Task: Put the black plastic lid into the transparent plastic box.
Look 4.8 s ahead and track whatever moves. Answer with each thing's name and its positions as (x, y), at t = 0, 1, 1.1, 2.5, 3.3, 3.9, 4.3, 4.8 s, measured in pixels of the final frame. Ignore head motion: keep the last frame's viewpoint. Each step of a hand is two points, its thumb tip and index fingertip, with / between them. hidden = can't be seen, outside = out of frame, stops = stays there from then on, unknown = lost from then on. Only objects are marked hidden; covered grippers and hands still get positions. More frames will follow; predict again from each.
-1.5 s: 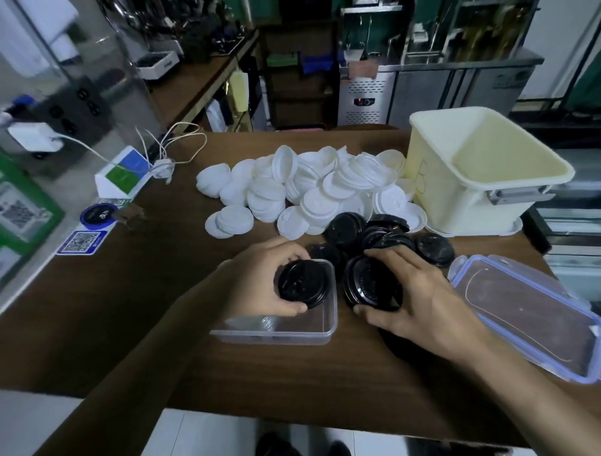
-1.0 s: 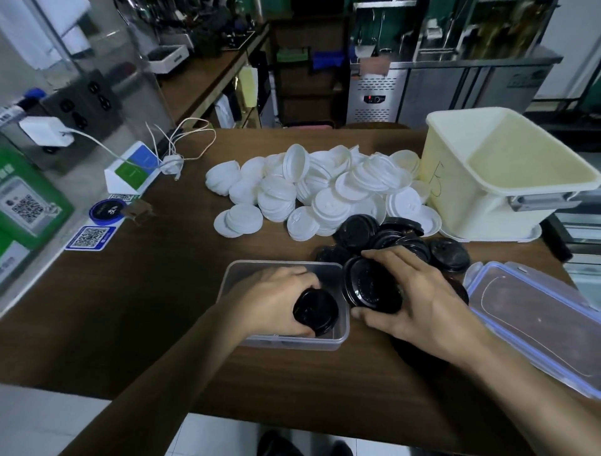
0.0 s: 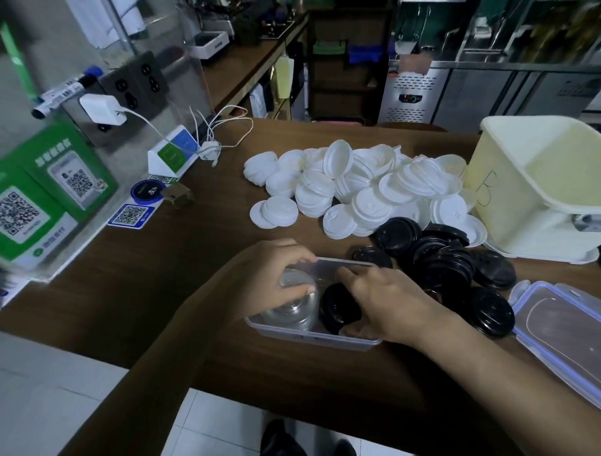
black plastic lid: (340, 307) (355, 329) (355, 329) (355, 329) hidden hidden hidden hidden
black plastic lid: hidden (425, 306) (427, 306) (356, 293) (348, 318) hidden hidden hidden
black plastic lid: hidden (466, 350) (466, 354) (422, 284) (373, 288) (352, 312) (358, 316) (358, 316)
left hand: (312, 289)/(315, 260) (429, 320)/(437, 282) (430, 324)/(436, 281) (361, 320)/(367, 268) (344, 321)/(335, 282) (323, 289)/(326, 264) (345, 268)/(346, 250) (364, 255)/(373, 242)
right hand: (341, 326)/(340, 278) (460, 366)/(461, 311) (460, 378)/(463, 320) (416, 310)/(421, 259) (368, 316)/(376, 271) (348, 332)/(347, 295) (370, 304)/(371, 282) (417, 287)/(417, 262)

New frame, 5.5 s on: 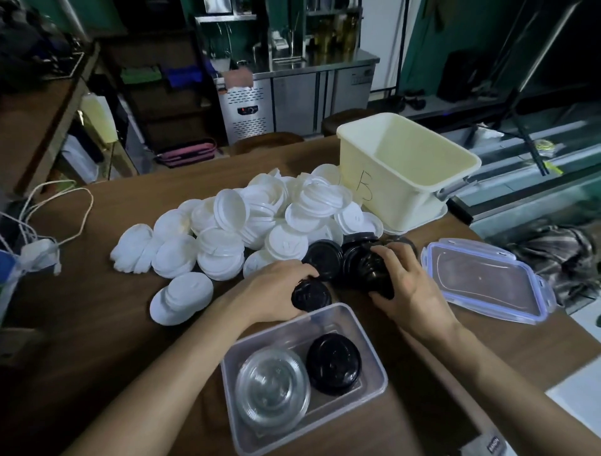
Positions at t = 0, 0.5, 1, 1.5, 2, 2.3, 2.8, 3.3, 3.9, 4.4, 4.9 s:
black plastic lid: (311, 295) (298, 292) (298, 288) (292, 287) (281, 279) (303, 304) (335, 344) (339, 349) (338, 356) stops
black plastic lid: (375, 274) (377, 275) (379, 272) (359, 275) (338, 317) (340, 364) hidden hidden hidden hidden hidden
left hand: (315, 314)/(320, 271) (301, 308)/(303, 277) (311, 307)/(298, 271) (301, 310)/(288, 276) (291, 301)/(281, 260) (317, 327)/(306, 280) (351, 376)/(334, 321) (357, 376)/(342, 320) (358, 337)/(343, 305) (317, 291)/(324, 248) (330, 282)/(333, 239)
right hand: (376, 295)/(375, 249) (375, 295)/(377, 244) (375, 294)/(375, 246) (354, 301)/(349, 249) (345, 349)/(326, 287) (351, 393)/(315, 333) (369, 371)/(336, 298) (371, 357)/(336, 291) (364, 296)/(350, 269) (363, 309)/(349, 265) (360, 302)/(354, 252)

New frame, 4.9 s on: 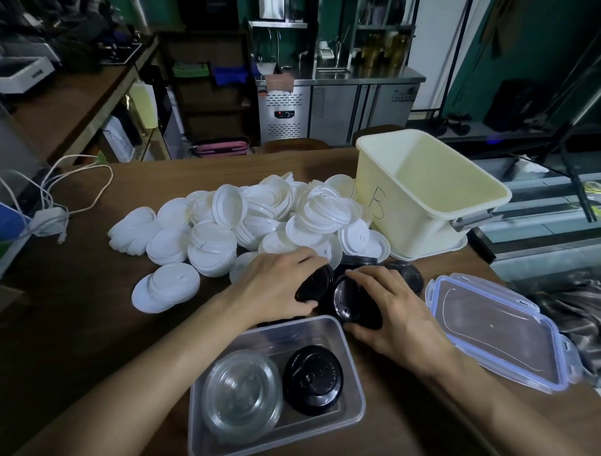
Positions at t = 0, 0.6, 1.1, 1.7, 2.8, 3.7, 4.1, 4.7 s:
black plastic lid: (314, 283) (273, 281) (291, 340) (323, 372) (315, 383) (315, 383) (315, 383) hidden
black plastic lid: (356, 301) (322, 352) (316, 388) hidden hidden hidden hidden hidden
black plastic lid: (279, 312) (279, 312) (279, 312) (279, 312) (282, 312) (275, 310) (269, 294) (297, 349)
black plastic lid: hidden hidden (356, 305) (356, 305) (352, 303) (346, 299) (346, 298) (314, 407)
left hand: (317, 299)/(329, 253) (286, 299)/(284, 257) (301, 369)/(307, 313) (342, 409)/(336, 341) (285, 308)/(289, 294) (275, 326)/(295, 289) (269, 309)/(283, 279) (303, 389)/(309, 325)
right hand: (345, 327)/(348, 271) (323, 387)/(313, 312) (328, 426)/(308, 349) (350, 383)/(338, 330) (352, 332)/(347, 278) (338, 329)/(342, 275) (340, 327)/(344, 270) (315, 428)/(303, 317)

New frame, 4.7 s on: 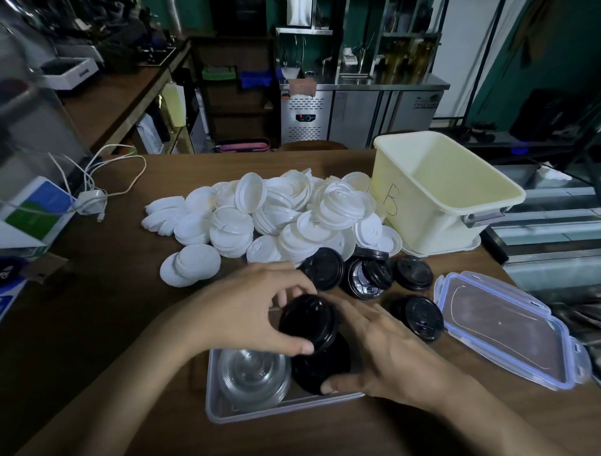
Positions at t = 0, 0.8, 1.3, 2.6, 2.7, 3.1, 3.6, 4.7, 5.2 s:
black plastic lid: (308, 322) (332, 360) (337, 374) (330, 382) (330, 382) (330, 382) hidden hidden hidden
black plastic lid: (322, 268) (322, 268) (322, 268) (327, 270) (327, 271) (328, 274) (340, 360) (337, 369) (327, 346)
black plastic lid: (377, 273) (377, 273) (377, 273) (379, 273) (380, 274) (379, 274) (379, 290) (374, 301) (374, 305)
transparent plastic box: (284, 365) (284, 365) (284, 365) (284, 365) (284, 365) (284, 365) (284, 365) (284, 365) (295, 353)
left hand: (312, 351)/(320, 299) (343, 395)/(351, 330) (349, 418)/(358, 346) (319, 287)/(337, 248) (320, 288)/(336, 248) (335, 297)/(344, 248) (346, 397)/(360, 329) (340, 406)/(359, 345) (336, 375)/(344, 327)
right hand: (321, 391)/(315, 292) (355, 394)/(336, 305) (354, 405)/(333, 329) (369, 283)/(393, 268) (368, 278)/(394, 272) (366, 286)/(390, 268) (372, 319)/(385, 268) (369, 334)/(378, 278) (370, 340)/(378, 282)

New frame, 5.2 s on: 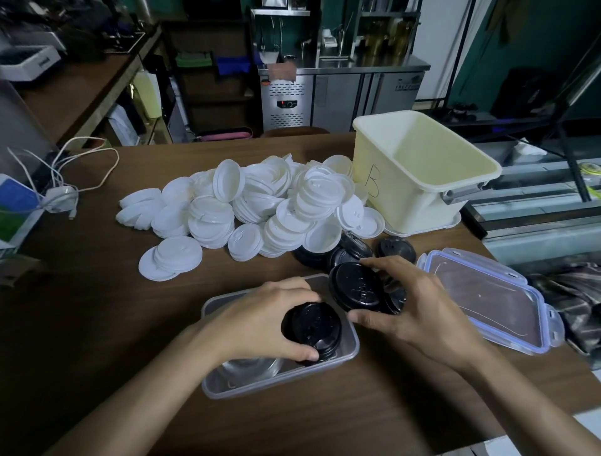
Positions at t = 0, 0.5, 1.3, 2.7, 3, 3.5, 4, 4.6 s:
black plastic lid: (356, 286) (323, 316) (314, 330) (313, 331) (313, 331) (313, 331) hidden hidden
black plastic lid: hidden hidden hidden (329, 239) (311, 244) (307, 251) (312, 298) (315, 321)
black plastic lid: hidden hidden hidden (348, 269) (351, 267) (347, 270) (315, 336) hidden
left hand: (321, 356)/(328, 308) (290, 334)/(299, 281) (314, 258)/(318, 247) (336, 253)/(331, 227) (322, 257)/(321, 226) (314, 271)/(315, 224) (317, 321)/(304, 284) (318, 350)/(321, 296)
right hand: (352, 319)/(359, 263) (324, 354)/(320, 286) (315, 350)/(310, 297) (323, 283)/(349, 252) (330, 285)/(349, 250) (343, 295)/(355, 252) (327, 359)/(321, 286) (334, 348)/(325, 294)

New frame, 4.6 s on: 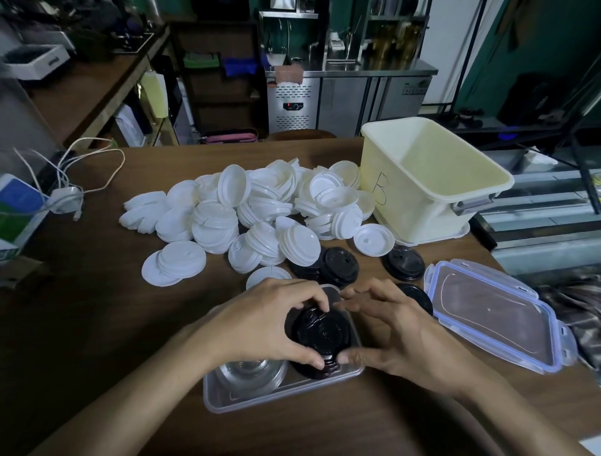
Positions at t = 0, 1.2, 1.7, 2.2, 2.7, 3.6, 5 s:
black plastic lid: (306, 267) hidden (312, 259) (318, 259) (302, 264) (320, 323) (317, 332)
black plastic lid: (338, 265) (338, 261) (346, 264) (355, 261) (331, 318) hidden hidden
left hand: (324, 366)/(328, 309) (306, 270)/(314, 262) (316, 268)/(313, 246) (323, 271)/(314, 254) (309, 281)/(303, 239) (325, 353)/(330, 293) (322, 358)/(324, 299)
right hand: (340, 364)/(331, 307) (345, 283)/(347, 257) (334, 282)/(345, 256) (345, 283)/(356, 254) (331, 347)/(331, 304) (327, 363)/(322, 296) (324, 365)/(318, 304)

